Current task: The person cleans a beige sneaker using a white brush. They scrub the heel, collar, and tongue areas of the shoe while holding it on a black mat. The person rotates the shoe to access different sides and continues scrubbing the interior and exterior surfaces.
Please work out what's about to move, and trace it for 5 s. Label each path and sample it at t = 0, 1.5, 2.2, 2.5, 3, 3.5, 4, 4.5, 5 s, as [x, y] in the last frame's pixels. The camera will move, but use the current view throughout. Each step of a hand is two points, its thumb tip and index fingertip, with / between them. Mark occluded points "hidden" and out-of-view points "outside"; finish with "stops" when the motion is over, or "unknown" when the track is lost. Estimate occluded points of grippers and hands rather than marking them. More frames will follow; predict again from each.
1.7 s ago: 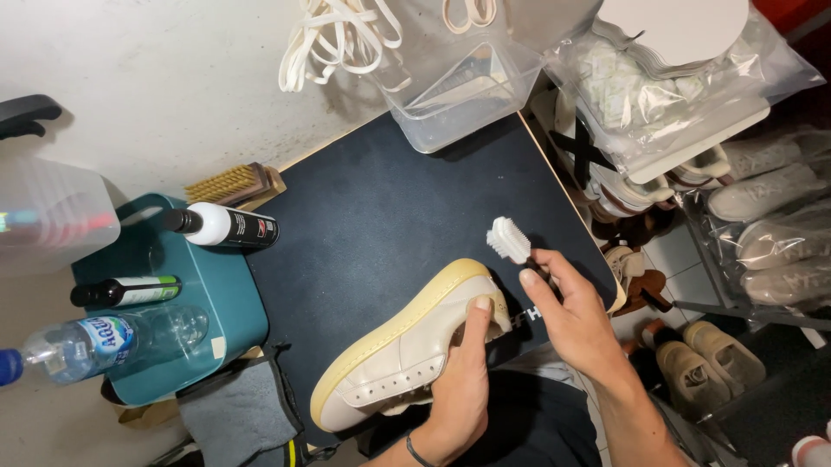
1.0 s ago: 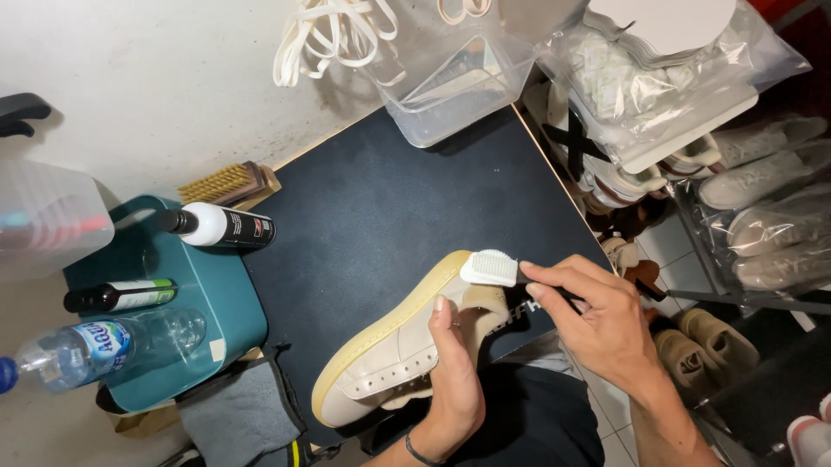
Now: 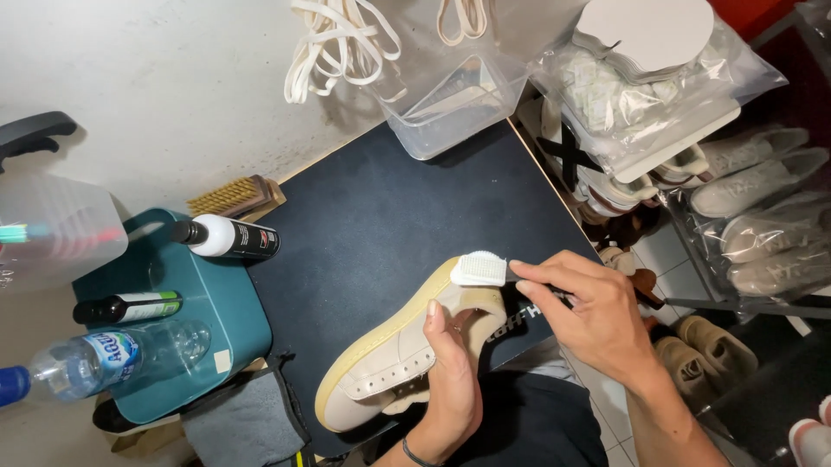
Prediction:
beige sneaker: [404, 346] [397, 339] [398, 330] [398, 325] [392, 320] [393, 316] [389, 315] [388, 316] [406, 307]
white brush with black handle: [508, 275] [510, 273] [497, 263] [498, 257] [487, 263] [481, 250] [476, 250] [478, 241] [509, 245]
left hand: [429, 301]/[478, 277] [421, 282]/[464, 275] [412, 266]/[447, 267] [409, 262]/[445, 264] [391, 251]/[432, 260] [416, 242]/[434, 246] [414, 245]/[435, 248] [414, 245]/[434, 248] [388, 261]/[438, 259]
right hand: [524, 287]/[511, 268] [518, 287]/[511, 268] [506, 274]/[497, 258] [509, 269]/[501, 251] [494, 275]/[487, 260] [489, 264]/[481, 246] [485, 259]/[475, 245] [488, 250]/[478, 237] [516, 235]/[506, 237]

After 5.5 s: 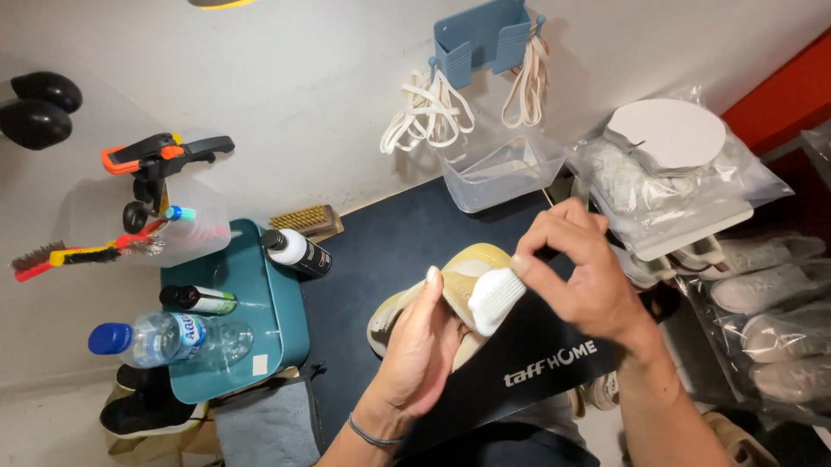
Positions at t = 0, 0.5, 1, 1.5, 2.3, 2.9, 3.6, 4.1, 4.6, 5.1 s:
beige sneaker: [444, 307] [432, 309] [423, 308] [421, 298] [399, 290] [376, 307] [388, 303] [394, 308] [397, 301] [398, 301]
white brush with black handle: [519, 278] [488, 261] [487, 271] [478, 294] [438, 292] [425, 277] [422, 287] [441, 277] [456, 308] [443, 310]
left hand: [432, 267]/[485, 259] [417, 270]/[477, 247] [406, 270]/[466, 250] [395, 266]/[447, 260] [358, 270]/[408, 256] [306, 285]/[401, 248] [299, 297]/[411, 259] [309, 310]/[420, 263] [299, 308]/[409, 260] [286, 301]/[405, 259]
right hand: [514, 261]/[522, 269] [490, 234]/[503, 252] [475, 239]/[497, 254] [492, 302]/[506, 284] [458, 312]/[445, 295] [445, 295]/[430, 272] [446, 303]/[424, 283] [471, 294]/[445, 272] [474, 326]/[458, 307] [460, 325]/[448, 311]

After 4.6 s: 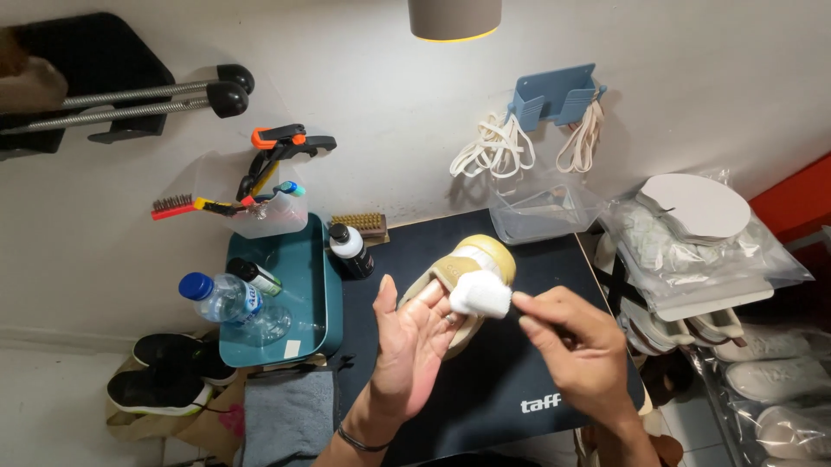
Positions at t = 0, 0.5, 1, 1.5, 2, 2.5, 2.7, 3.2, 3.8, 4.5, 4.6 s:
beige sneaker: [461, 288] [462, 288] [467, 286] [467, 286] [467, 287] [457, 307] [464, 301] [457, 303] [455, 304] [466, 298] [467, 299]
white brush with black handle: [510, 302] [498, 303] [499, 271] [527, 249] [540, 253] [555, 295] [528, 303] [505, 281] stops
left hand: [383, 276]/[472, 258] [374, 268]/[469, 256] [395, 275]/[487, 257] [408, 288]/[492, 261] [405, 288]/[484, 260] [432, 262]/[439, 299] [465, 275]/[447, 301] [465, 328]/[467, 317] [462, 341]/[473, 327] [457, 341]/[480, 331] [455, 339]/[480, 331]
right hand: [524, 321]/[513, 301] [510, 320]/[504, 303] [517, 284]/[502, 268] [546, 265]/[530, 245] [559, 270]/[547, 251] [568, 310]/[565, 299] [542, 313]/[539, 304] [514, 296]/[512, 283] [505, 317]/[495, 294] [459, 349]/[490, 283] [456, 346]/[491, 284]

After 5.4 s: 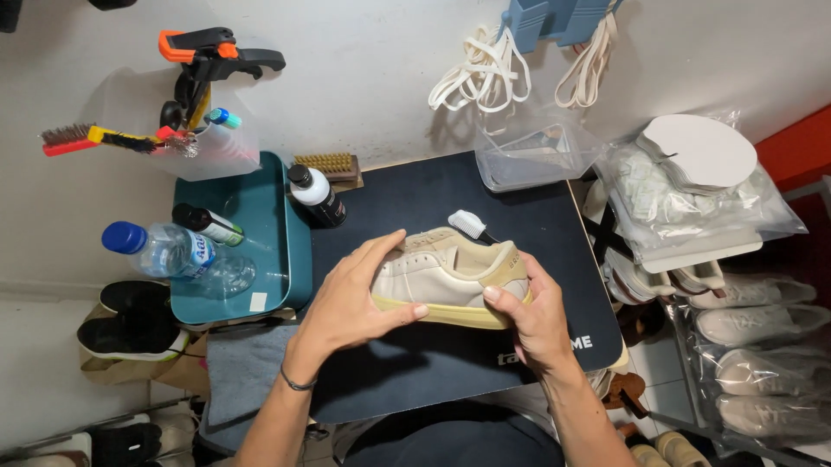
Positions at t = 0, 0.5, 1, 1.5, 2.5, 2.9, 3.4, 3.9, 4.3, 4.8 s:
beige sneaker: [448, 279] [454, 295] [448, 300] [443, 295] [443, 296] [453, 301] [456, 307] [459, 313] [463, 312] [461, 306]
white brush with black handle: [480, 235] [480, 235] [480, 235] [480, 235] [551, 289] [548, 306] [549, 301] [548, 315] [575, 314] [571, 304]
left hand: [424, 318]/[404, 235] [435, 333]/[410, 256] [440, 335]/[417, 275] [467, 348]/[479, 266] [509, 327]/[507, 262] [526, 323]/[514, 267] [521, 306]/[516, 272] [519, 306]/[516, 275] [521, 305]/[516, 276] [523, 326]/[518, 272]
right hand: [480, 288]/[494, 247] [469, 329]/[483, 263] [522, 315]/[520, 282] [526, 303]/[527, 286] [557, 298]/[549, 297] [554, 312]/[542, 311] [550, 308]/[547, 303] [549, 323]/[548, 316] [575, 327]/[573, 318] [583, 304]/[583, 293]

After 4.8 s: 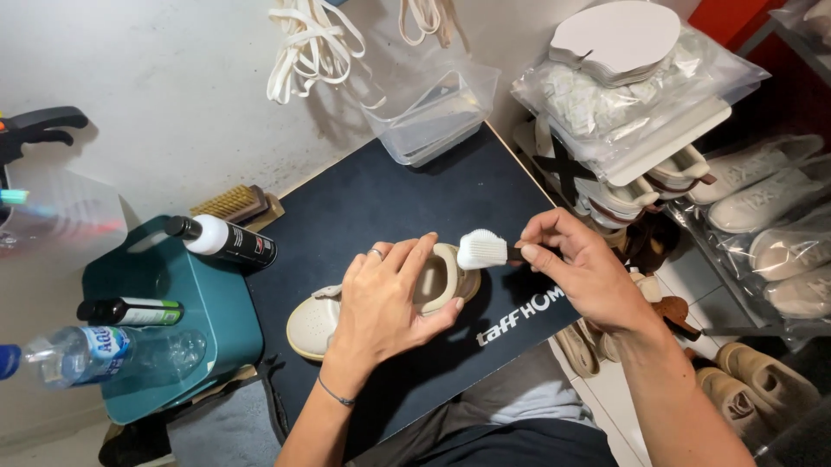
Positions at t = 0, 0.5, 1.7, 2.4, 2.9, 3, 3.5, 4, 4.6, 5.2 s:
white brush with black handle: [510, 253] [493, 232] [437, 218] [430, 219] [429, 217] [439, 218] [447, 234] [449, 240] [445, 235] [434, 215]
left hand: [461, 298]/[435, 240] [456, 296]/[429, 241] [447, 284]/[433, 238] stops
right hand: [526, 248]/[523, 236] [545, 267]/[496, 227] [422, 221]/[403, 190] [418, 211]/[397, 187] [408, 215]/[390, 188] [424, 209]/[408, 180] [435, 242]/[425, 209] [433, 245]/[428, 210] [432, 236]/[426, 205] [421, 215]/[410, 190]

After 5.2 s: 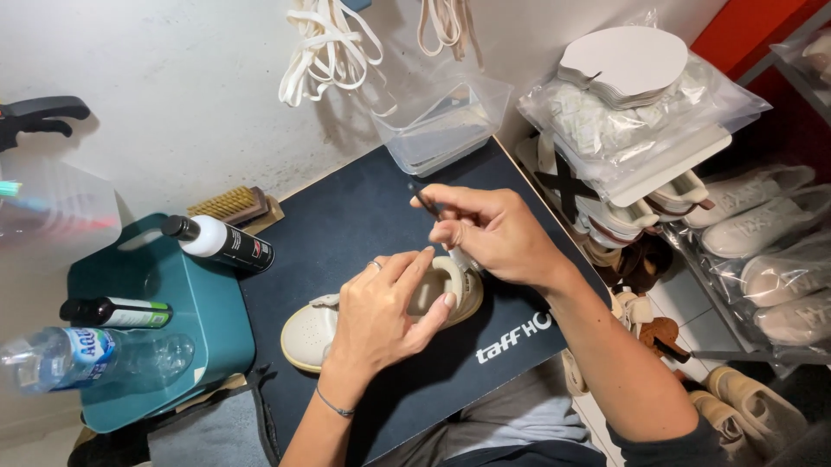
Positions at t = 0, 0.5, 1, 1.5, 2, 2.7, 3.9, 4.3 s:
white brush with black handle: [445, 228] [428, 238] [503, 234] [485, 281] [481, 271] [490, 265] [504, 275] [493, 282]
left hand: [453, 296]/[433, 256] [450, 296]/[430, 259] [456, 338]/[431, 248] [454, 306]/[427, 237] [453, 304]/[427, 231] [453, 308]/[427, 236] [448, 302]/[430, 235] [435, 281]/[431, 232]
right hand: [431, 227]/[420, 201] [418, 241]/[397, 217] [509, 222]/[503, 211] [491, 316]/[481, 297] [474, 306]/[466, 290] [488, 292]/[479, 279] [502, 307]/[494, 292] [485, 311]/[474, 294]

